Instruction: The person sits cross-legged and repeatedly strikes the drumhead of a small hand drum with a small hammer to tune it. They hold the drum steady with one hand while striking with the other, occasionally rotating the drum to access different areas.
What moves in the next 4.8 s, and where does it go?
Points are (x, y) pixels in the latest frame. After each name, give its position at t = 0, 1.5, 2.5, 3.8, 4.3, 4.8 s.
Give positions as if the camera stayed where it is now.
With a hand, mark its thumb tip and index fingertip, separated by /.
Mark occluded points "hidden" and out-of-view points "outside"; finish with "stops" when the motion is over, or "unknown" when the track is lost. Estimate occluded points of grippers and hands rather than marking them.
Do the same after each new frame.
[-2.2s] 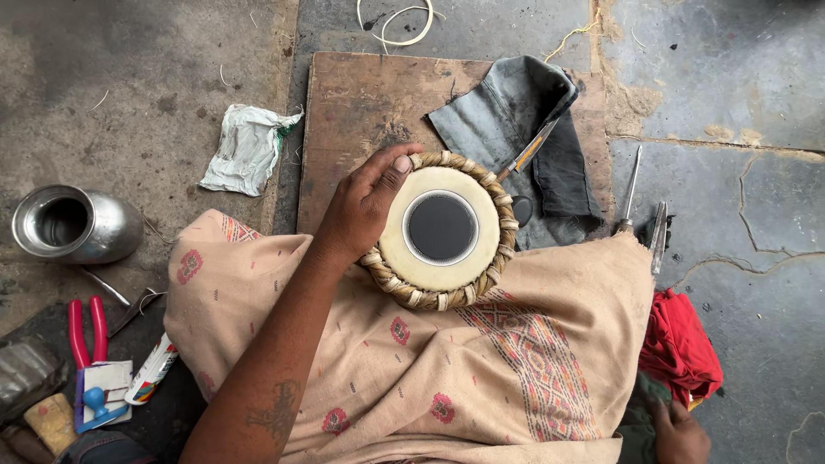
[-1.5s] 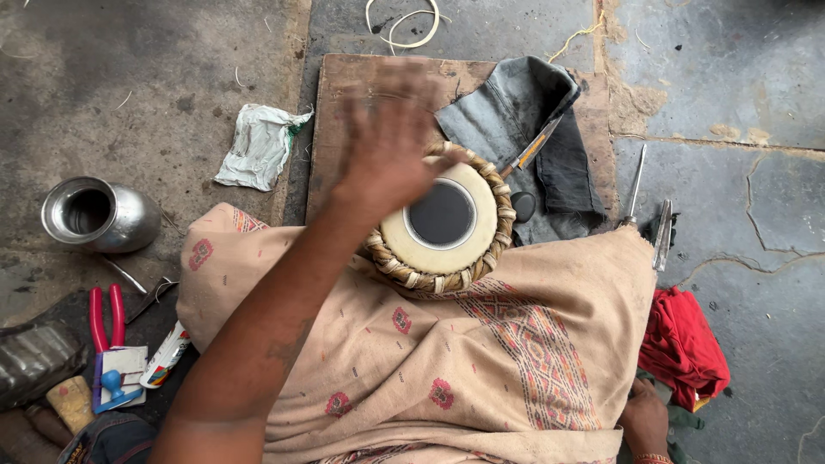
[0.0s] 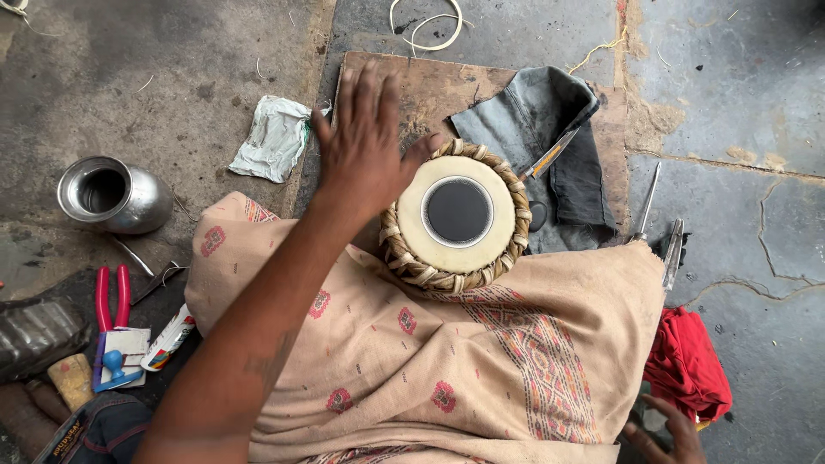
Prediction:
small tabla hand drum: (456, 211) (405, 199) (427, 206) (430, 209) (418, 207) (434, 222)
smooth black stone: (538, 214) (538, 214) (629, 302) hidden (506, 217) (448, 187)
left hand: (433, 151)/(397, 95) (364, 147)/(338, 110) (446, 200)/(433, 125) (489, 294)/(446, 183) (409, 155)/(404, 151) (425, 143)/(444, 145)
right hand: (606, 413)/(619, 379) (636, 278)/(649, 253) (638, 278)/(612, 280) unknown

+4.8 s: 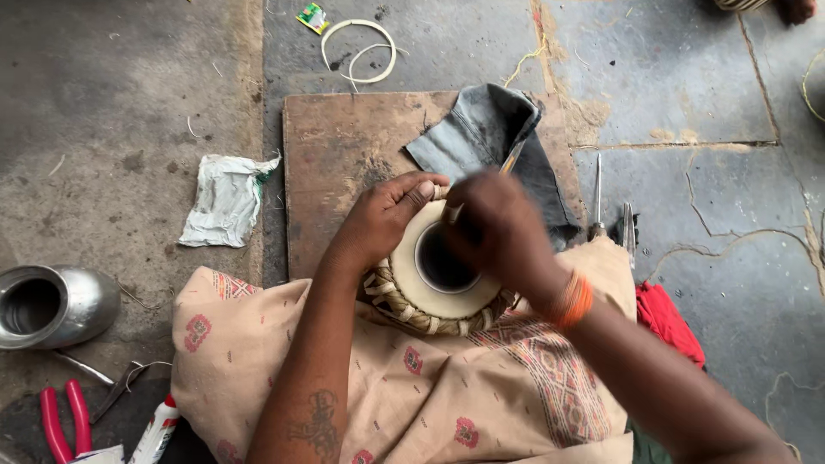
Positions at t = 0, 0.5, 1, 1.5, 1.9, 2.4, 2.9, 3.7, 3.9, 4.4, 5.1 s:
smooth black stone: (465, 229) (462, 215) (459, 201) (456, 188) (453, 184) (450, 178) hidden hidden hidden hidden hidden
left hand: (428, 189)/(440, 184) (428, 186)/(441, 185) (429, 183)/(443, 181) (423, 176)/(446, 181) (411, 169)/(435, 177) (404, 164)/(428, 176) (429, 181)/(433, 178) (422, 186)/(429, 176) stops
right hand: (442, 246)/(443, 221) (430, 298)/(430, 278) (444, 251)/(440, 228) (425, 226)/(427, 208) (408, 291)/(396, 270) (419, 213)/(422, 197) (429, 282)/(428, 264) (448, 244)/(438, 219) (448, 247)/(436, 221) (428, 276)/(401, 251) (431, 259)/(431, 239)

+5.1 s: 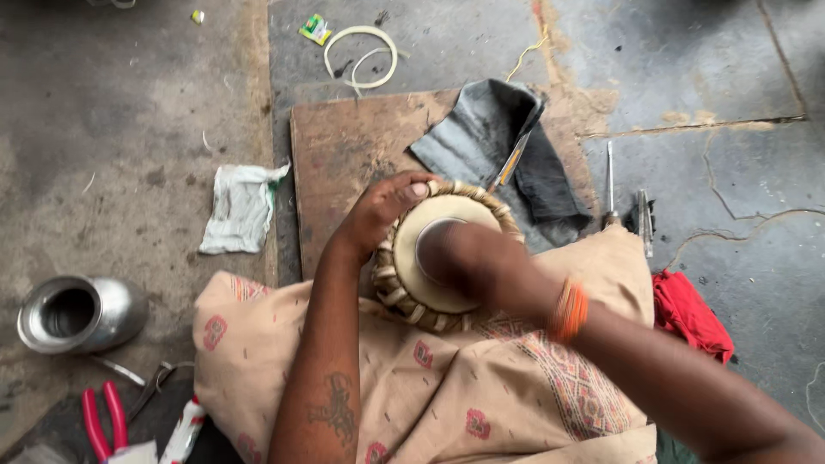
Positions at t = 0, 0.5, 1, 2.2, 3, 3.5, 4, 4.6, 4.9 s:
smooth black stone: hidden hidden (429, 164) (423, 181) (458, 186) (481, 189) hidden hidden hidden
left hand: (419, 192)/(438, 187) (411, 186)/(433, 183) (401, 173)/(430, 176) (402, 170)/(421, 178) (424, 190)/(441, 173) (421, 186)/(434, 172) (422, 191)/(430, 170) (417, 185)/(432, 180) (420, 175)/(427, 173)
right hand: (428, 263)/(428, 244) (436, 222)/(430, 202) (418, 291)/(409, 282) (406, 233)/(397, 215) (441, 263)/(438, 247) (445, 243)/(450, 229) (435, 272)/(434, 254) (429, 269)/(422, 252) (423, 265)/(422, 246)

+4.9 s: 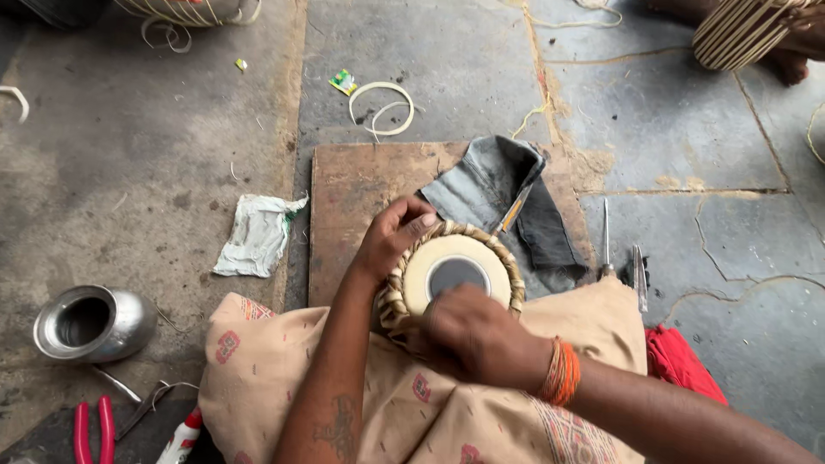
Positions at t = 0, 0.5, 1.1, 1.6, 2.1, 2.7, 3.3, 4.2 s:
smooth black stone: hidden (444, 228) hidden hidden (495, 231) (499, 229) hidden hidden
right hand: (428, 306)/(428, 288) (433, 342)/(418, 327) (419, 270)/(420, 258) (406, 316)/(390, 296) (459, 259)/(460, 242) (465, 266)/(467, 258) (427, 279)/(428, 267) (433, 305)/(433, 292)

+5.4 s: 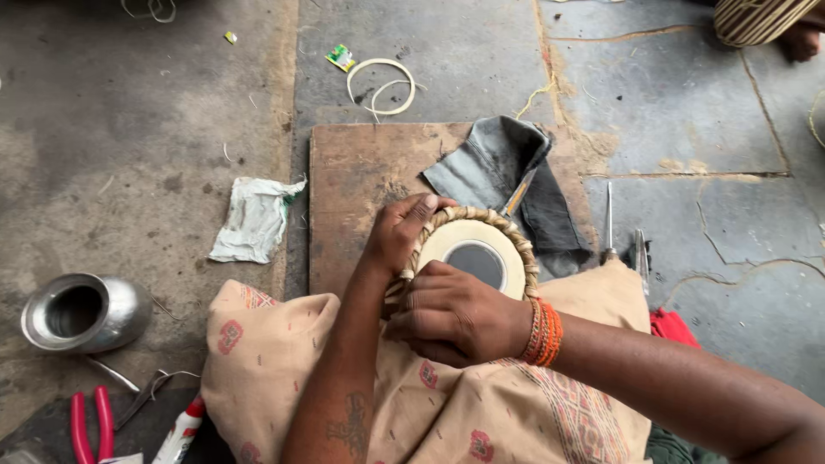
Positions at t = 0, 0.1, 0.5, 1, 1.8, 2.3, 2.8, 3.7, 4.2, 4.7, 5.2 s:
left hand: (430, 199)/(448, 207) (429, 197)/(447, 207) (431, 192)/(441, 215) (429, 196)/(447, 203) (442, 214)/(405, 234) (441, 213)/(410, 233) (438, 214)/(408, 231) (457, 202)/(460, 207) (454, 200)/(454, 206) (448, 202)/(450, 206) (442, 197)/(450, 205)
right hand: (420, 289)/(410, 278) (425, 265)/(419, 257) (441, 249)/(433, 236) (442, 269)/(432, 256) (469, 250)/(471, 238) (468, 257)/(465, 241) (458, 275)/(458, 254) (464, 268)/(455, 248) (480, 251)/(472, 237) (450, 291)/(443, 277) (453, 271)/(446, 258)

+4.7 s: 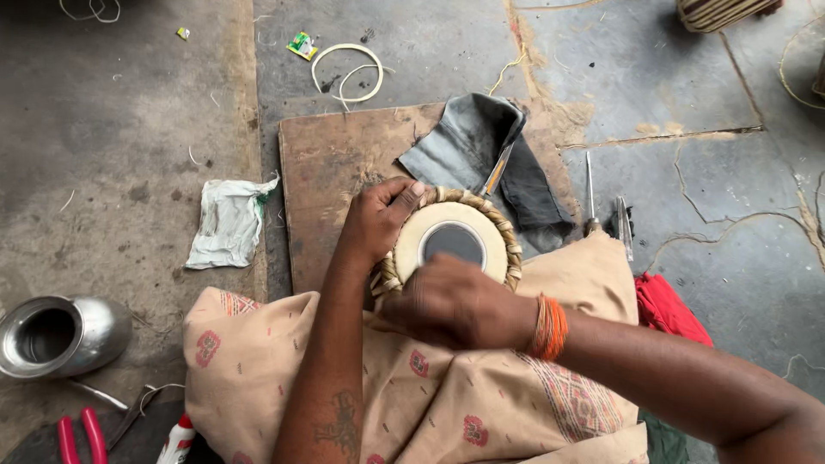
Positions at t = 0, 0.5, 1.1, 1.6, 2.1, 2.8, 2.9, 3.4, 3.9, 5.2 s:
left hand: (419, 188)/(424, 192) (413, 184)/(423, 191) (410, 185)/(413, 189) (409, 188)/(421, 196) (400, 182)/(415, 196) (408, 184)/(397, 194) (422, 186)/(420, 189) (422, 193)/(430, 198) (418, 194)/(427, 198) (427, 188)/(423, 186)
right hand: (428, 280)/(420, 266) (430, 259)/(423, 247) (425, 247)/(426, 236) (417, 272)/(395, 254) (408, 245)/(391, 229) (436, 247)/(429, 232) (439, 267)/(426, 253) (463, 258)/(451, 239) (463, 257)/(443, 233) (435, 272)/(423, 258)

